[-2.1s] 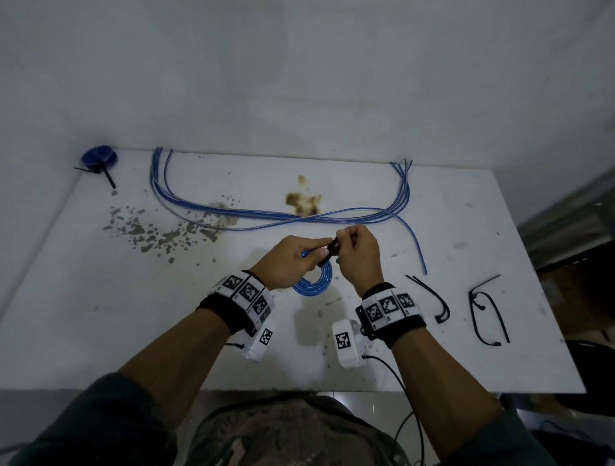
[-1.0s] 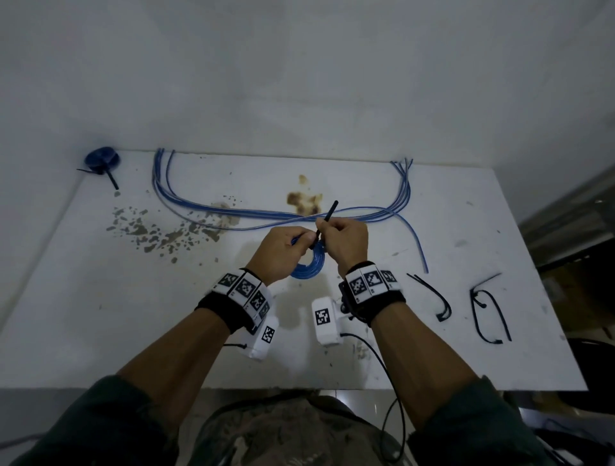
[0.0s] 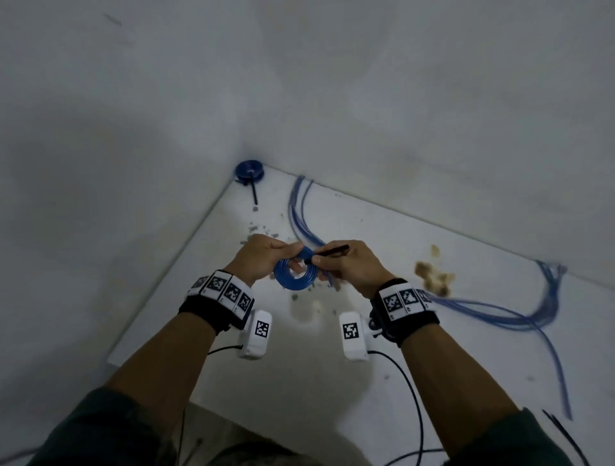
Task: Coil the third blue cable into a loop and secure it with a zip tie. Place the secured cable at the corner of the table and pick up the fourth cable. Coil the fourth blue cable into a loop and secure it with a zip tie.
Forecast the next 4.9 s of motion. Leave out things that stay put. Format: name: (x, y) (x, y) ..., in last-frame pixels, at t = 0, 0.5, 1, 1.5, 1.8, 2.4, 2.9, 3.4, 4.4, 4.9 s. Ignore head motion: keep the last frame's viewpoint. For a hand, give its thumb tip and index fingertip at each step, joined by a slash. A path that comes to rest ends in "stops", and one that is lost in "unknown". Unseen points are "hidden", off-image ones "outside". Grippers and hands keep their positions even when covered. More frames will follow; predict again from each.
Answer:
blue cable coil with black zip tie: (295, 269) (260, 181) (248, 167) stops
single blue cable: (461, 303) (461, 303) (461, 303) (461, 303) (418, 289) (316, 243) (487, 237) (473, 291) (397, 250) (382, 226)
left hand: (300, 243)/(301, 258) (247, 237)/(235, 226) (250, 259)/(235, 227) (251, 259)/(238, 228) (254, 260)/(243, 234) (296, 252)/(289, 222) (467, 272)/(472, 292) (508, 268)/(516, 273) (397, 250)/(403, 262) (372, 224)/(378, 232)
right hand: (313, 260)/(312, 259) (272, 189)/(268, 186) (247, 171)/(254, 176) (299, 212)/(307, 212) (300, 230)/(302, 234) (328, 248)/(326, 256) (534, 240)/(525, 240) (491, 318)/(494, 335) (422, 245)/(411, 257) (440, 225)/(429, 240)

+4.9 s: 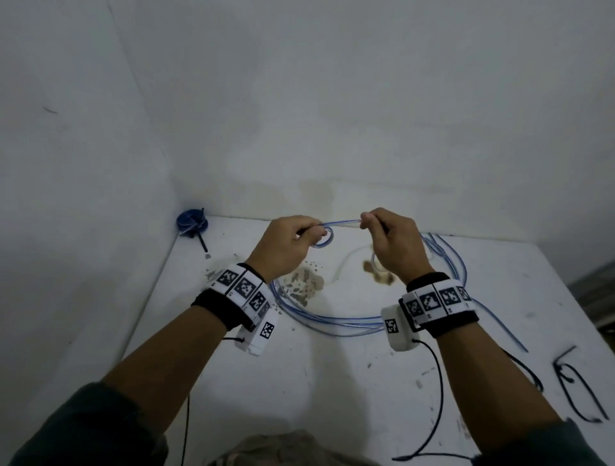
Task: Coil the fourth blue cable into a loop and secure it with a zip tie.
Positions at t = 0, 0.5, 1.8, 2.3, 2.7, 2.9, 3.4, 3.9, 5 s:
single blue cable: (326, 233) (321, 234) (327, 225) (329, 224) (323, 211) (318, 231) (324, 214) (324, 214) (330, 240)
left hand: (317, 227)/(324, 233) (323, 228)/(318, 237) (325, 222)/(327, 221) (325, 228)/(329, 225) (320, 218)/(323, 218) (313, 226)/(316, 222) (318, 222)/(320, 218) (317, 216)/(317, 209) (325, 238)/(323, 230)
right hand: (365, 214)/(362, 228) (329, 220)/(329, 232) (356, 213)/(344, 227) (342, 223)/(330, 227) (336, 209)/(323, 214) (325, 218)/(317, 227) (333, 213)/(325, 223) (326, 211)/(324, 226) (369, 200)/(365, 215)

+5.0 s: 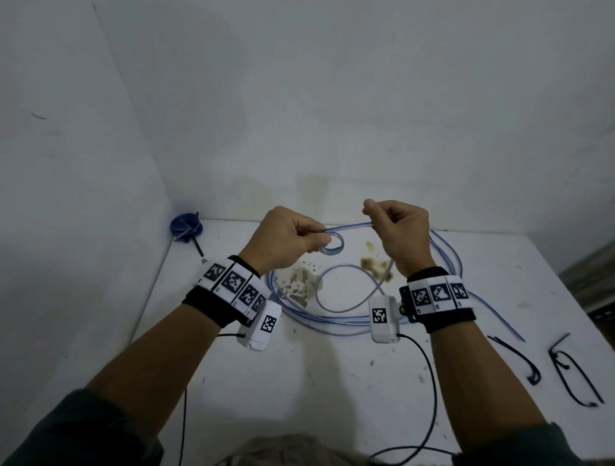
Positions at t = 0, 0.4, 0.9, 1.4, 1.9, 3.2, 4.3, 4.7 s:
single blue cable: (332, 240) (325, 238) (324, 224) (331, 217) (329, 214) (326, 232) (334, 212) (327, 213)
left hand: (326, 238)/(324, 230) (324, 235)/(325, 233) (318, 220)/(318, 219) (324, 218)/(324, 216) (325, 217)/(327, 209) (321, 222)/(324, 219) (323, 206)/(327, 199) (320, 216)/(325, 211)
right hand: (369, 199)/(366, 214) (334, 225)/(335, 229) (341, 214)/(339, 224) (336, 220)/(330, 232) (339, 213)/(337, 222) (330, 226)/(331, 234) (329, 216)/(329, 219) (338, 208)/(332, 225)

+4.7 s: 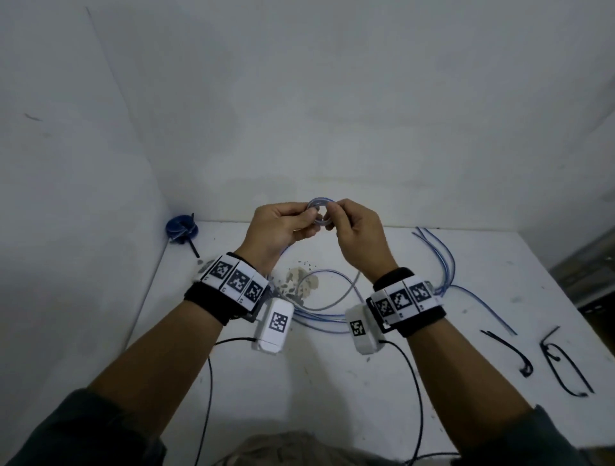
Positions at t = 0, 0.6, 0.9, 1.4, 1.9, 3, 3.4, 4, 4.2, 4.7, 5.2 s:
single blue cable: (321, 210) (334, 200) (332, 203) (320, 222) (325, 213) (329, 212) (335, 205) (336, 203) (328, 212) (331, 209) (337, 200)
left hand: (314, 213)/(319, 209) (327, 200)/(327, 197) (323, 204)/(327, 201) (316, 222)/(320, 215) (321, 211)/(324, 201) (325, 220)/(327, 218) (329, 209)/(333, 204) (331, 202)/(331, 196) (321, 204)/(327, 197) (329, 197)/(334, 192) (330, 196)/(335, 194)
right hand: (332, 205)/(325, 222) (345, 208)/(328, 224) (347, 206)/(330, 216) (327, 213)/(337, 234) (336, 204)/(327, 221) (333, 202)/(327, 216) (341, 198)/(331, 207) (345, 193)/(334, 209) (332, 193)/(327, 212) (342, 189)/(334, 211) (352, 184)/(332, 201)

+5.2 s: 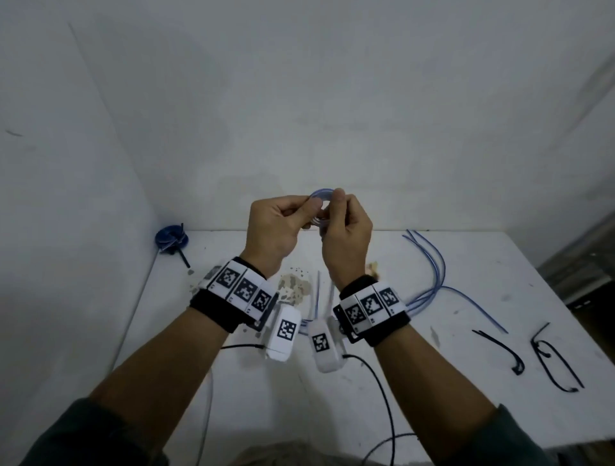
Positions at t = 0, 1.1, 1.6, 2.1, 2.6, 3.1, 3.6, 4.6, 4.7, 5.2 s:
single blue cable: (322, 206) (315, 205) (321, 199) (318, 203) (318, 202) (314, 207) (313, 206) (310, 218) (309, 218) (307, 211)
left hand: (315, 202)/(320, 200) (306, 200)/(311, 194) (313, 195)/(315, 190) (312, 201)/(316, 198) (314, 209)/(321, 209) (308, 205)/(311, 204) (307, 200)/(310, 198) (302, 203)/(304, 200) (304, 208)/(304, 204) (300, 217)/(304, 214)
right hand: (336, 190)/(318, 207) (326, 184)/(323, 213) (328, 183)/(332, 210) (335, 183)/(326, 209) (332, 183)/(329, 211) (334, 187)/(328, 213) (321, 202)/(316, 214) (329, 197)/(313, 217) (325, 196)/(313, 216) (326, 202)/(313, 210)

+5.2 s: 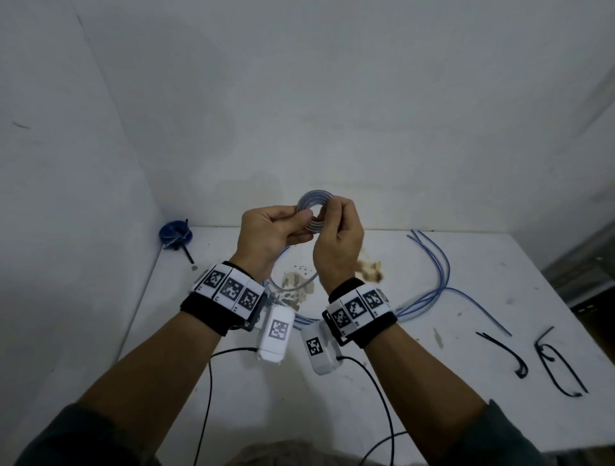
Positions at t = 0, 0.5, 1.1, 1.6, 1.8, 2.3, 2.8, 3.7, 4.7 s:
single blue cable: (315, 210) (314, 210) (314, 220) (317, 219) (320, 207) (306, 216) (308, 218) (314, 228) (316, 219)
left hand: (308, 215)/(311, 213) (311, 210)/(314, 203) (314, 217)/(316, 208) (314, 215)/(315, 210) (313, 206)/(318, 207) (303, 202)/(306, 194) (304, 218)/(306, 211) (311, 211)/(317, 207) (314, 208)/(316, 199)
right hand: (335, 201)/(322, 209) (328, 189)/(319, 204) (332, 209)/(323, 211) (336, 206)/(324, 214) (337, 208)/(322, 218) (316, 197)/(313, 217) (318, 198)/(317, 214) (332, 201)/(312, 222) (334, 198)/(318, 216)

